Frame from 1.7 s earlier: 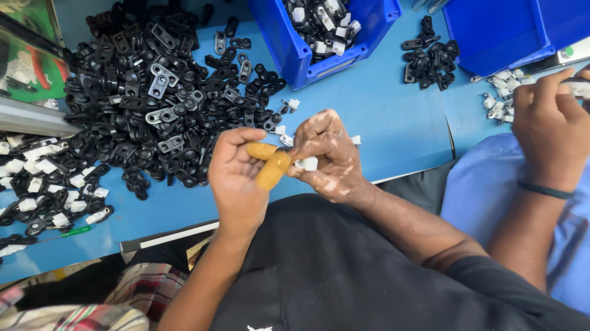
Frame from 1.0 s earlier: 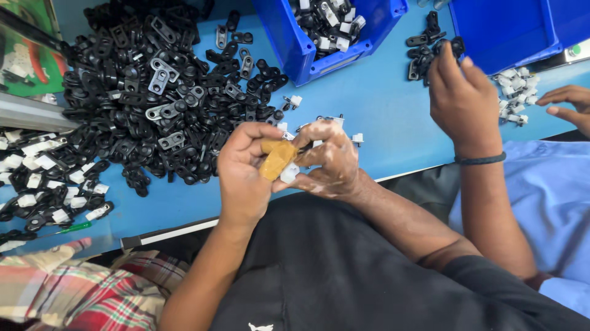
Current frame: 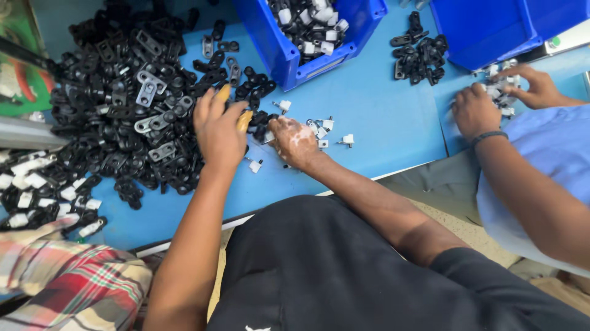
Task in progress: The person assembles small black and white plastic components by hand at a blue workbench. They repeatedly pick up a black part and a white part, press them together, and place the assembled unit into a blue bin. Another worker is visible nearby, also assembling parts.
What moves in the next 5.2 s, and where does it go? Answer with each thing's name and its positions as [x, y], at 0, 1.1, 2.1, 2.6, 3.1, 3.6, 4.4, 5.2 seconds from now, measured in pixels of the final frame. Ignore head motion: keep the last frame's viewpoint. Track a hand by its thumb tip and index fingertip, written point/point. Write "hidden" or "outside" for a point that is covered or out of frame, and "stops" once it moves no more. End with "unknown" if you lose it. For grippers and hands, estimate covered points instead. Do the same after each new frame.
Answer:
black plastic link: hidden [253, 157] [269, 155] [269, 157] [270, 159] [274, 160] hidden [255, 171]
white plastic block with metal tab: hidden [265, 153] [283, 158] [276, 161] [287, 158] [287, 167] [284, 167] [267, 168]
left hand: [246, 116]/[242, 104] [240, 158]/[252, 144] [265, 171]/[261, 142] [266, 170]/[266, 151] [268, 179]/[254, 150] [275, 173]/[269, 160] [274, 169]/[265, 160] [240, 174]/[236, 157]
right hand: [271, 143]/[275, 128] [272, 157]/[271, 144] [277, 168]/[280, 146] [278, 164]/[274, 150] [286, 172]/[289, 152] [286, 180]/[295, 154] [281, 179]/[290, 157] [269, 175]/[273, 160]

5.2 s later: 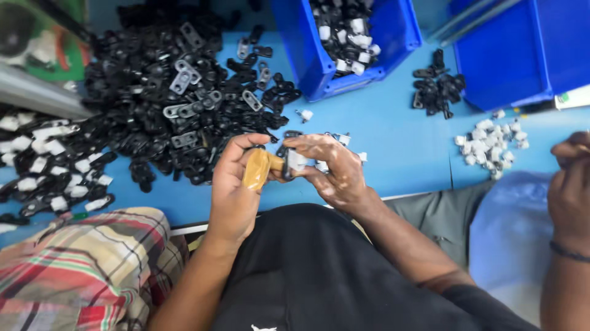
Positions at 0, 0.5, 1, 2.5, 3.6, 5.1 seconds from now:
black plastic link: [285, 162] [288, 158] [292, 161] [284, 157] [280, 164] [298, 167]
white plastic block with metal tab: [296, 161] [299, 164] [299, 155] [295, 164] [291, 170] [313, 167]
left hand: [271, 162]/[269, 145] [281, 157]/[278, 145] [286, 156]/[286, 139] [278, 164]/[276, 157] [275, 174]/[281, 174] [287, 173]/[277, 151]
right hand: [296, 169]/[304, 154] [296, 176]/[304, 157] [295, 171]/[298, 146] [293, 173]/[293, 153] [294, 176]/[291, 158] [298, 184]/[319, 157]

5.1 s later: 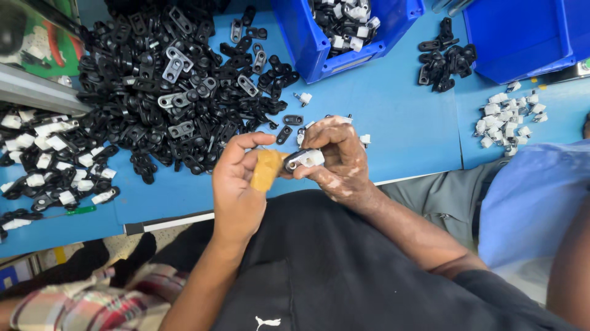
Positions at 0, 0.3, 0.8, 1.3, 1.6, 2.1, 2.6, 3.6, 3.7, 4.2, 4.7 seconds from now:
black plastic link: [294, 160] [296, 152] [283, 146] [305, 154] [316, 149] hidden hidden hidden hidden hidden hidden
white plastic block with metal tab: [310, 159] [318, 150] [297, 166] [304, 171] [309, 168] [334, 148] hidden hidden hidden hidden hidden
black plastic link: hidden hidden hidden hidden hidden hidden hidden [285, 144] [286, 144] [287, 158] [295, 145]
white plastic block with metal tab: [305, 98] [305, 98] [305, 98] [305, 98] [305, 98] [305, 98] [305, 98] [303, 142] [303, 146] [307, 152] [309, 146]
left hand: [283, 166]/[271, 144] [279, 163]/[269, 148] [288, 151]/[271, 133] [286, 145]/[288, 133] [294, 147]/[295, 136] [279, 142]/[281, 130] [274, 110]/[275, 98] [273, 139]/[268, 124] [274, 143]/[270, 120] [279, 146]/[291, 151] [292, 161]/[287, 133]
right hand: [295, 178]/[315, 148] [300, 165]/[306, 148] [296, 174]/[299, 153] [293, 180]/[317, 156] [298, 175]/[324, 154] [326, 168]/[332, 136] [306, 122]/[308, 106] [301, 155]/[303, 132] [299, 159]/[300, 140] [310, 157]/[307, 145] [307, 158]/[311, 134]

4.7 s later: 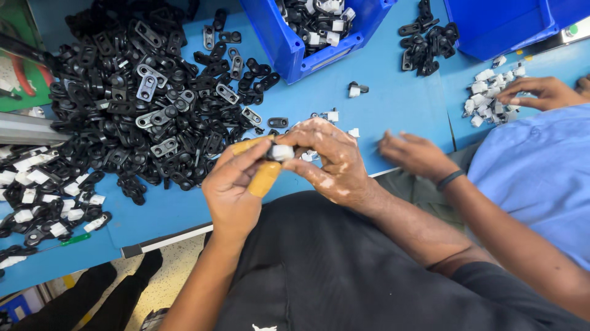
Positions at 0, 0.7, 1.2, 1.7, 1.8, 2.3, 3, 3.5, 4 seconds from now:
black plastic link: [271, 152] [291, 150] [277, 143] [312, 157] [315, 155] [319, 163] hidden hidden hidden
white plastic block with metal tab: [282, 153] [304, 152] [302, 153] [311, 173] [314, 171] [335, 183] hidden hidden hidden
black plastic link: [273, 134] [273, 134] [273, 134] [273, 134] [273, 134] [273, 134] [294, 145] [307, 152] [319, 158]
white plastic block with metal tab: hidden hidden hidden [317, 133] [317, 133] [317, 133] [307, 137] [302, 149] [299, 160]
left hand: [271, 168]/[261, 141] [277, 163]/[267, 148] [277, 160]/[258, 138] [295, 149]/[295, 141] [303, 156]/[301, 141] [293, 151]/[291, 132] [293, 137]/[288, 132] [278, 153]/[286, 145] [292, 172]/[283, 152]
right hand: [285, 164]/[285, 139] [293, 162]/[302, 138] [293, 171]/[295, 149] [292, 193]/[318, 163] [293, 193]/[321, 165] [323, 201]/[325, 175] [312, 137]/[311, 128] [308, 154]/[308, 142] [308, 166]/[304, 148]

